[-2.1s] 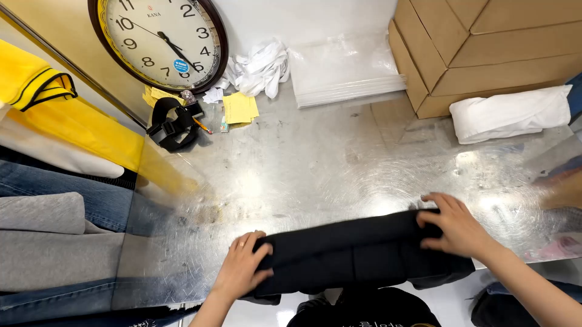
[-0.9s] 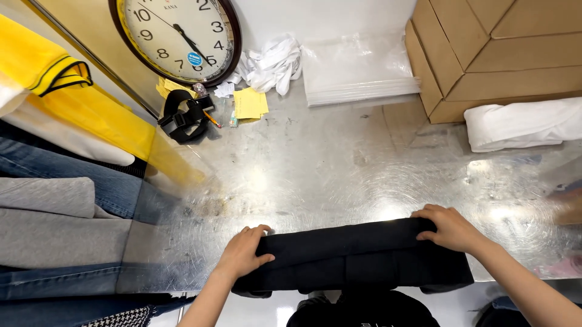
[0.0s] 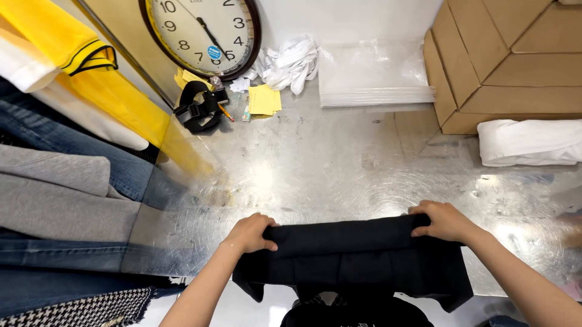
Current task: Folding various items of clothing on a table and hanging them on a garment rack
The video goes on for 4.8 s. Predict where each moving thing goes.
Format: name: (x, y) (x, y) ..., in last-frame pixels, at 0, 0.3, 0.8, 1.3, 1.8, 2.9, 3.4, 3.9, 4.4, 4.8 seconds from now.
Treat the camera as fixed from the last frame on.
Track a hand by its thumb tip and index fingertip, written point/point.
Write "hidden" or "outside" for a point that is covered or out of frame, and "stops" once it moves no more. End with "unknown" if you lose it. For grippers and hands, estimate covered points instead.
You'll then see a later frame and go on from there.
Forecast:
black garment: (350, 256) (348, 257) (347, 255) (345, 233) (346, 237) (411, 226) (539, 198) (546, 177) (552, 167) (552, 167)
left hand: (275, 249)/(273, 228) (254, 244)/(266, 230) (279, 256)/(278, 232) (281, 256)/(273, 247) (296, 239)/(295, 243) (381, 230)/(373, 231) (523, 185)/(502, 188) (537, 167)/(516, 174) (526, 190)/(487, 178) outside
right hand: (412, 234)/(409, 216) (413, 253)/(418, 235) (412, 237)/(403, 215) (416, 245)/(417, 231) (365, 229)/(350, 228) (467, 209)/(467, 216) outside outside outside outside

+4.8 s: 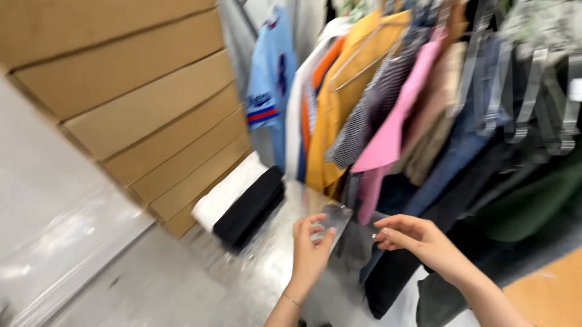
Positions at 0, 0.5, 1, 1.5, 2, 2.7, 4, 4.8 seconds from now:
green and black racing shirt: (527, 204) (527, 204) (526, 167) (574, 232) (504, 292) (458, 249) (447, 312) outside
left hand: (331, 231)/(327, 218) (539, 180)/(539, 169) outside outside outside (523, 227)/(515, 237) (489, 292)/(484, 281) (450, 321)/(455, 319)
right hand: (385, 232)/(374, 227) outside outside outside outside outside (541, 280)/(527, 272) outside

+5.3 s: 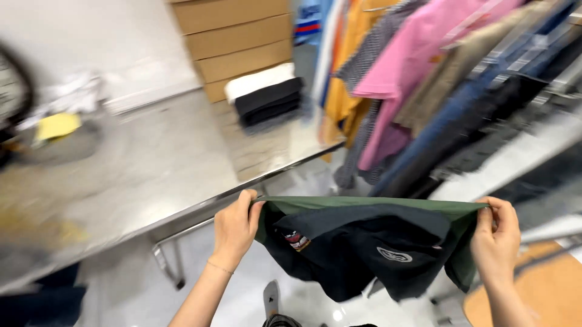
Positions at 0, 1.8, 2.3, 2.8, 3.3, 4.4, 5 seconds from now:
green and black racing shirt: (364, 245) (115, 142) (134, 156) (127, 151) (127, 150) (111, 164) (132, 164)
left hand: (257, 202)/(253, 203) outside (37, 157)/(28, 166) (98, 140)/(96, 149) (99, 127)/(106, 127) outside (81, 165)/(71, 156)
right hand: (487, 208)/(479, 204) (215, 72)/(213, 69) (205, 102)/(207, 99) (153, 112)/(157, 116) (140, 120)/(143, 117) (195, 148)/(196, 138) (219, 136)/(222, 122)

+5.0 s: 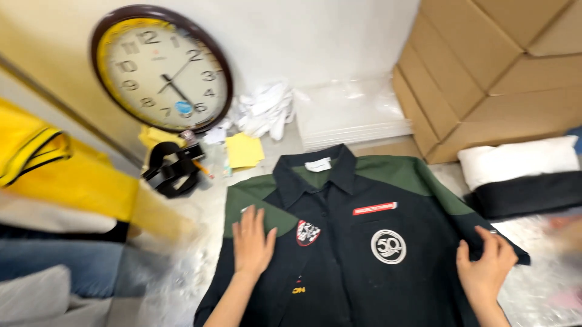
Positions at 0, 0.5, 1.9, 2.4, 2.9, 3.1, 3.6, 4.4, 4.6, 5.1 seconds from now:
green and black racing shirt: (338, 250) (343, 249) (340, 249) (333, 243) (329, 232) (326, 232) (335, 258) (331, 294) (335, 301) (336, 309)
left hand: (274, 229)/(262, 212) (264, 238)/(250, 214) (365, 233)/(353, 223) (289, 234)/(290, 232) (233, 199)/(228, 201) (233, 195)/(234, 193) (226, 285)/(228, 275) (232, 311)/(242, 298) (251, 313)/(242, 301) (235, 290)/(245, 284)
right hand: (461, 243)/(477, 227) (464, 227)/(504, 233) (451, 277)/(436, 242) (442, 236)/(428, 222) (394, 175)/(392, 169) (398, 173)/(395, 168) (441, 230)/(430, 233) (430, 259)/(413, 251) (415, 273)/(419, 265) (419, 254)/(412, 244)

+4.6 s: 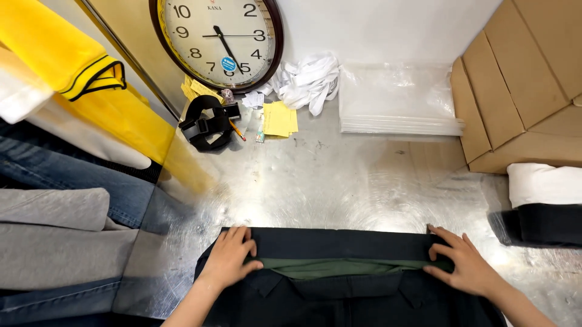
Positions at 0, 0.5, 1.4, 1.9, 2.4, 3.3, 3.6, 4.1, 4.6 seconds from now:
green and black racing shirt: (341, 277) (341, 283) (341, 290) (339, 301) (336, 296) (333, 286) (336, 289) (336, 291) (325, 304)
left hand: (260, 268)/(252, 254) (249, 243)/(259, 240) (249, 266)/(246, 252) (238, 316)/(236, 304) (243, 273)/(243, 255) (240, 260)/(244, 243) (237, 298)/(242, 280) (255, 306)/(249, 278) (270, 299)/(269, 300)
right hand: (429, 271)/(435, 264) (438, 253)/(433, 242) (434, 270)/(429, 258) outside/(441, 312) (434, 274)/(427, 260) (427, 261)/(429, 249) outside/(438, 303) (411, 305)/(403, 270) (352, 302)/(339, 283)

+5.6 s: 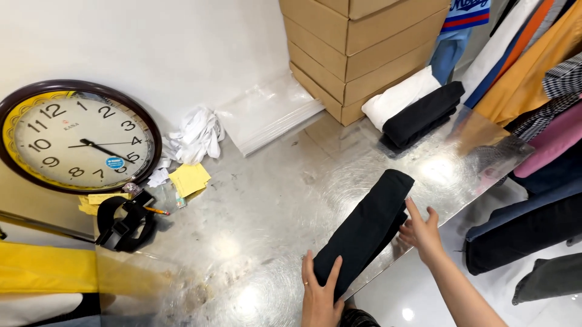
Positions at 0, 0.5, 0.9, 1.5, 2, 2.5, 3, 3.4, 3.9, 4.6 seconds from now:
green and black racing shirt: (364, 234) (395, 205) (429, 160) (430, 147) (429, 128) stops
left hand: (337, 298)/(338, 256) (367, 239)/(382, 208) (413, 172)/(424, 141) (429, 163)/(428, 135) (562, 141)/(574, 131) outside outside outside outside outside
right hand: (407, 200)/(426, 207) (446, 165)/(453, 175) (484, 123)/(490, 128) (486, 137)/(489, 132) outside outside outside outside outside outside

